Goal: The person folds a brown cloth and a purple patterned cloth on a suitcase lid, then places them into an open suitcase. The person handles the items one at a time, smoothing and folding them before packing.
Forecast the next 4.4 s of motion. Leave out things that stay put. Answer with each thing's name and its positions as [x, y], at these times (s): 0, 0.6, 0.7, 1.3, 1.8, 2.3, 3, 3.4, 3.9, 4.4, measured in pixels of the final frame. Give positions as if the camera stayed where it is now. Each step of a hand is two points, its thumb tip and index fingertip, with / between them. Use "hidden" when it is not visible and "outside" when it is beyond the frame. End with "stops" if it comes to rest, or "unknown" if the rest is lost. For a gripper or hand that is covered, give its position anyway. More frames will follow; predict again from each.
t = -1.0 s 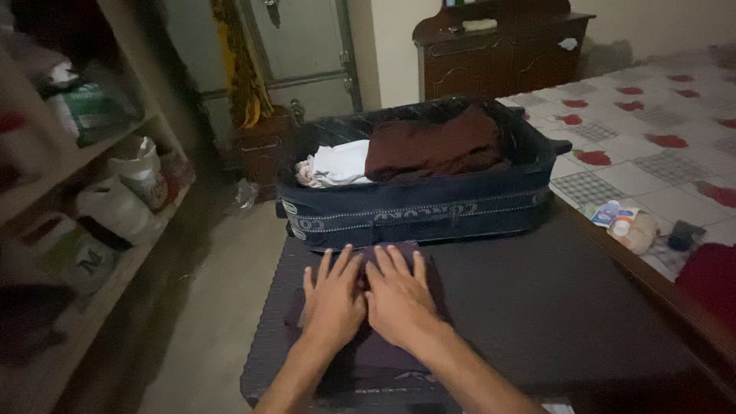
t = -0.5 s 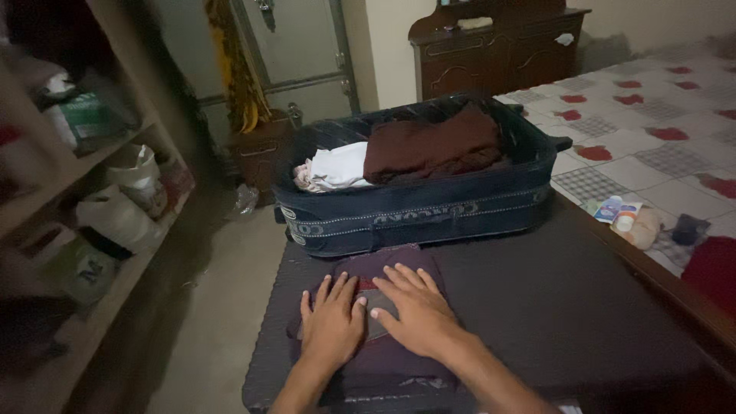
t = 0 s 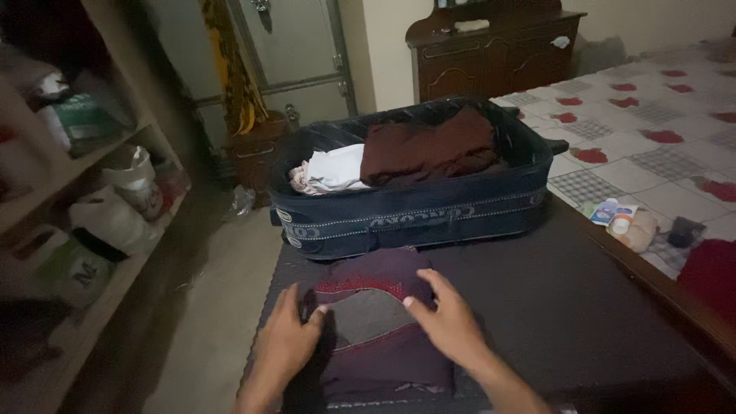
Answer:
folded purple patterned cloth: [374, 322] [365, 323] [367, 326] [373, 330] [376, 329] [379, 266] [387, 189] [391, 152] [407, 120] [405, 121]
left hand: [323, 307]/[291, 284] [312, 307]/[288, 303] [314, 309]/[290, 306] [317, 307]/[328, 328] [329, 304]/[323, 288] [309, 264]/[320, 243] [319, 200]/[333, 185] [327, 166]/[337, 153] [348, 131]/[360, 125] [351, 132]/[355, 126]
right hand: [407, 300]/[421, 271] [447, 294]/[438, 280] [444, 301]/[436, 289] [417, 307]/[436, 283] [420, 309]/[413, 283] [448, 243]/[432, 232] [452, 180]/[438, 174] [449, 151]/[434, 144] [458, 117]/[442, 115] [442, 110]/[434, 111]

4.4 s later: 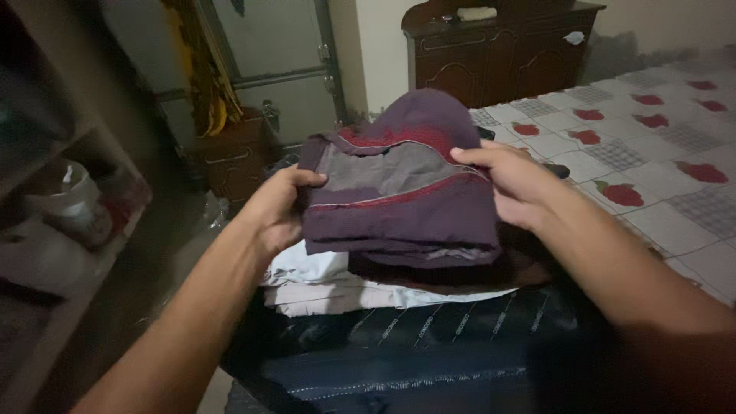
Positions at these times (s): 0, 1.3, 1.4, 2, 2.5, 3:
folded purple patterned cloth: [400, 184] [325, 220] [326, 221] [330, 235] stops
left hand: [322, 177]/[329, 164] [316, 208]/[313, 171] [323, 218]/[316, 188] [330, 230]/[323, 214] stops
right hand: [455, 150]/[442, 146] [327, 205]/[331, 172] [330, 216]/[336, 182] [335, 228]/[342, 204] [338, 226]/[345, 200] [331, 222]/[343, 197]

